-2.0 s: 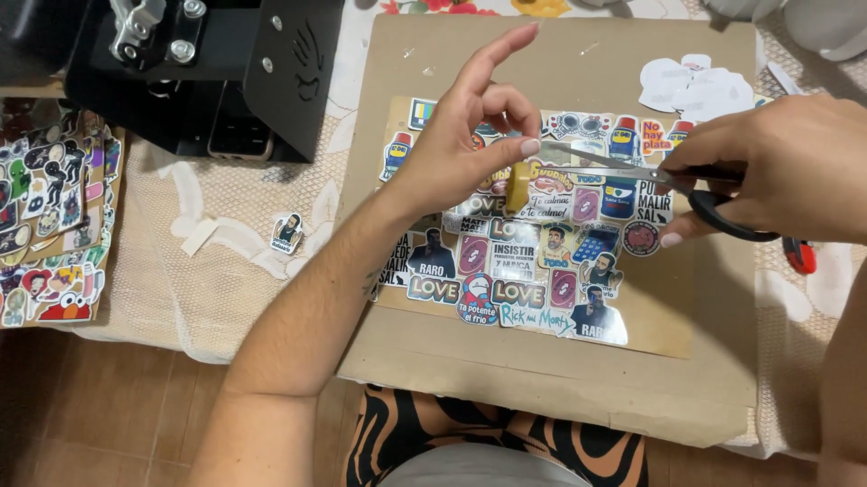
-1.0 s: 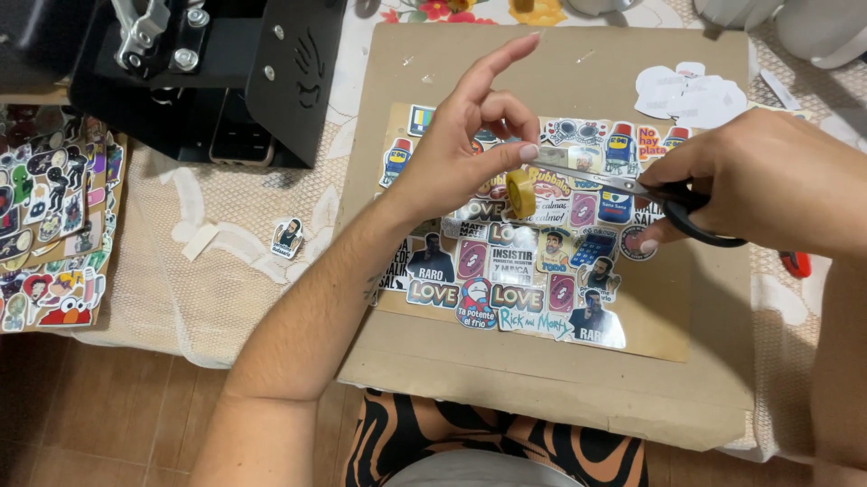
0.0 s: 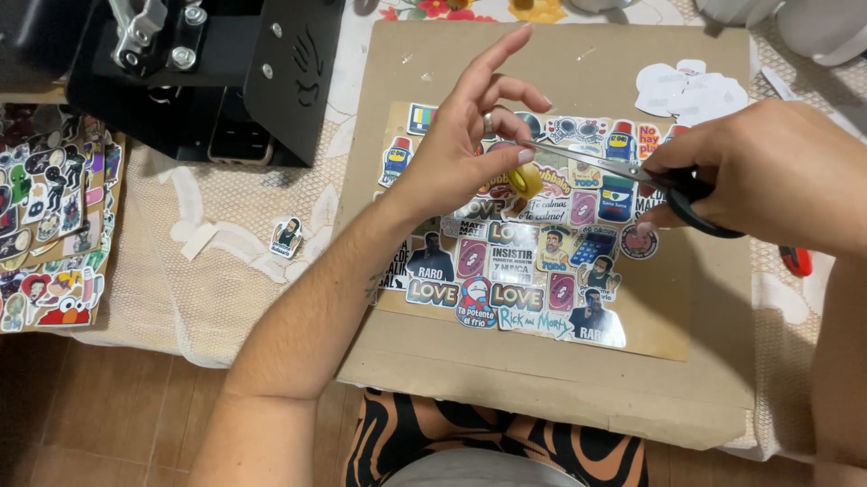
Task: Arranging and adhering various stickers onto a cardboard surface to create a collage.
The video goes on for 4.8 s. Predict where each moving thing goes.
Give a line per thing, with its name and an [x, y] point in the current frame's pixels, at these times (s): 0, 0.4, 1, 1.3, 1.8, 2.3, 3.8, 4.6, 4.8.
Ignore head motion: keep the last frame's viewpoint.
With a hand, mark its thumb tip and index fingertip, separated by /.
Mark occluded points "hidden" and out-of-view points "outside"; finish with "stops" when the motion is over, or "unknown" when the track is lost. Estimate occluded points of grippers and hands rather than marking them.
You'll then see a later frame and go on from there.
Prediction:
black-handled scissors: [648, 177] [661, 183] [644, 187] [646, 182] [652, 177] [644, 187] [580, 61] stops
yellowish tape roll: [524, 181] [523, 174] [526, 187] [527, 169] [521, 175] [521, 183] [512, 36] stops
left hand: [531, 151]/[520, 34] [532, 144]/[507, 19] [533, 139]/[499, 14] [526, 143]/[508, 19] [519, 141]/[504, 16] [530, 143]/[505, 12] [553, 246]/[562, 247] [555, 246]/[566, 248] [546, 219]/[551, 184]
right hand: [655, 222]/[654, 178] [658, 234]/[684, 195] [644, 240]/[666, 199] [646, 232]/[660, 194] [648, 225]/[656, 174] [639, 238]/[655, 192] [589, 259]/[601, 239] [585, 258]/[587, 255] [590, 243]/[597, 247]

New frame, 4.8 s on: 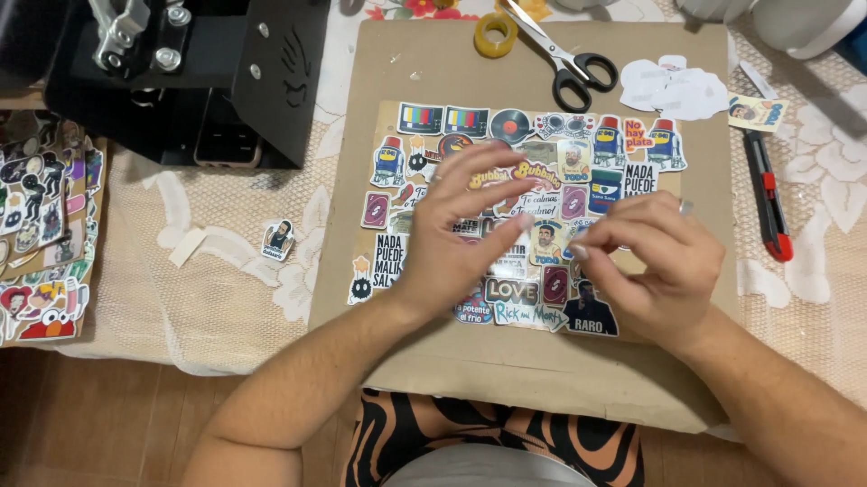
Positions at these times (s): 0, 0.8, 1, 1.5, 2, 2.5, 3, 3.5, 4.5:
Frida 'Viva la vida' sticker: hidden hidden hidden hidden hidden hidden hidden [643, 86] [567, 275]
left hand: [532, 216]/[535, 181] [555, 256]/[559, 253] [556, 259]/[556, 252] [554, 254]/[539, 249] [533, 236]/[539, 242] [547, 254]/[545, 253] [499, 178]/[509, 190] [501, 184]/[495, 187] [536, 272]/[535, 275]
right hand: [576, 238]/[583, 242] [561, 256]/[562, 265] [561, 252]/[570, 264] [563, 243]/[560, 245] [557, 250]/[559, 247] [575, 257]/[558, 253] [708, 119]/[712, 99] [624, 113]/[649, 26] [583, 276]/[598, 254]

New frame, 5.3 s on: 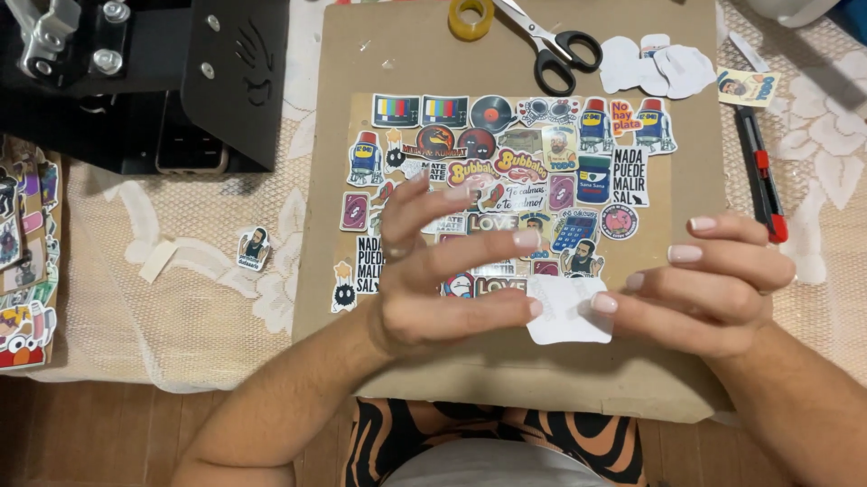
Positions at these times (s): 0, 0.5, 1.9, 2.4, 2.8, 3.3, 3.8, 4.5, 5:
Frida 'Viva la vida' sticker: [569, 310] [562, 349] [663, 180] [655, 302] [641, 309] [639, 308] [636, 307] [642, 310] [649, 318]
left hand: [534, 299]/[545, 306] [527, 326]/[538, 330] [535, 240]/[523, 195] [585, 401]/[596, 340] [577, 406]/[600, 330] [583, 401]/[601, 323] [580, 398]/[603, 319] [591, 399]/[623, 328] [499, 245]/[545, 170]
right hand: [611, 297]/[603, 303] [619, 330]/[585, 334] [673, 177]/[677, 174] [675, 295]/[667, 274] [650, 297]/[649, 266] [643, 297]/[647, 263] [642, 297]/[648, 266] [639, 282]/[654, 249] [603, 198]/[593, 194]

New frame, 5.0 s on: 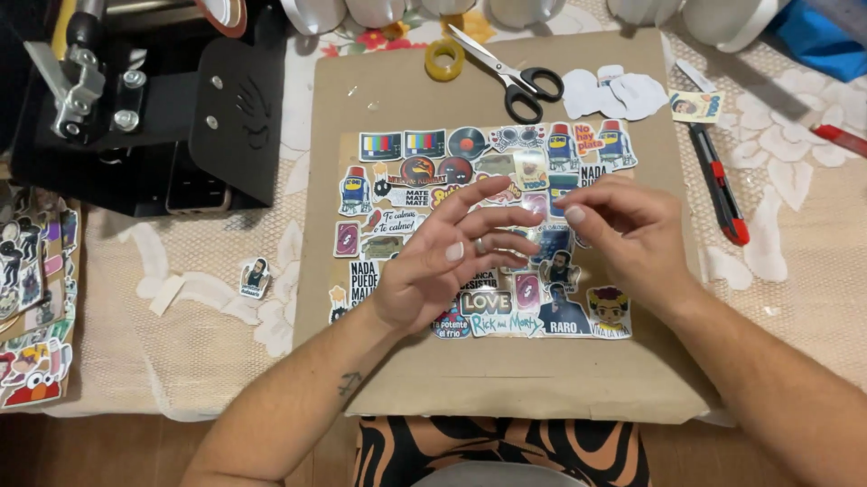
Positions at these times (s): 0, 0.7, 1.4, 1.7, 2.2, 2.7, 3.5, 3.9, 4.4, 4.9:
bearded man 'TODO' sticker: hidden hidden hidden hidden hidden hidden hidden hidden [625, 92] [573, 180]
left hand: [466, 251]/[509, 185] [517, 287]/[525, 196] [522, 268]/[517, 207] [528, 264]/[523, 266] [537, 286]/[542, 279] [535, 267]/[524, 257] [533, 292]/[529, 291] [522, 270]/[512, 257] [509, 253]/[499, 250] [507, 240]/[495, 217]
right hand: [568, 207]/[560, 205] [553, 242]/[556, 230] [552, 234]/[555, 238] [563, 240]/[553, 250] [551, 268]/[551, 279] [545, 279]/[539, 278] [561, 284]/[545, 283] [652, 132]/[660, 111] [628, 107]/[652, 56] [587, 175]/[600, 130]

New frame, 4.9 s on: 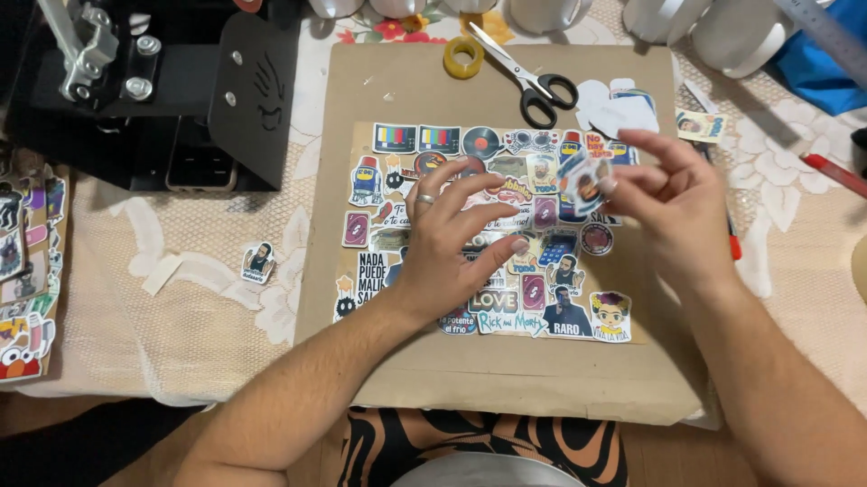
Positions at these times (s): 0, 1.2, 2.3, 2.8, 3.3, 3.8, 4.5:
bearded man 'TODO' sticker: [587, 185] [580, 208] [581, 249] [588, 253] [610, 235] [706, 213] [667, 224]
left hand: [523, 239]/[513, 216] [520, 245]/[528, 245] [522, 317]/[533, 299] [543, 297]/[548, 286] [519, 276]/[531, 270] [520, 259]/[530, 255] [517, 261]/[528, 256]
right hand: [602, 182]/[616, 139] [588, 216]/[618, 166] [563, 306]/[568, 301] [570, 291]/[556, 301] [579, 265]/[572, 255] [680, 202]/[666, 171] [632, 220]/[633, 186]

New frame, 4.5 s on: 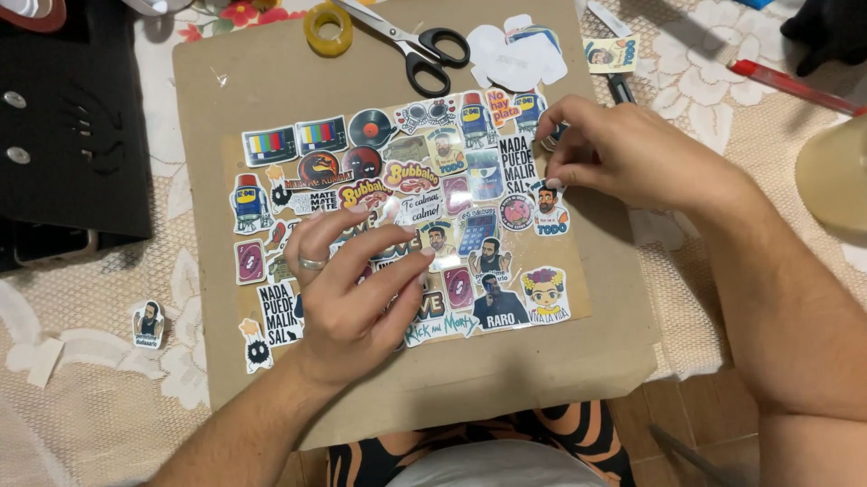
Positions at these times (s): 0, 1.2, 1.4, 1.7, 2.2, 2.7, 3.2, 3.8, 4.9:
bearded man 'TODO' sticker: [550, 207] [542, 207] [488, 207] stops
left hand: [416, 269]/[426, 261] [414, 276]/[429, 257] [386, 308]/[371, 178] [392, 314]/[382, 183] [410, 312]/[392, 191] [413, 310]/[390, 190] [412, 307]/[390, 190] [403, 277]/[404, 267] [426, 352]/[464, 327]
right hand: [554, 181]/[548, 143] [551, 210]/[557, 162] [523, 178]/[538, 180] [470, 262]/[463, 240] [462, 271]/[464, 268] [459, 269]/[458, 266] [460, 266]/[454, 261] [584, 225]/[572, 210] [485, 309]/[470, 310]

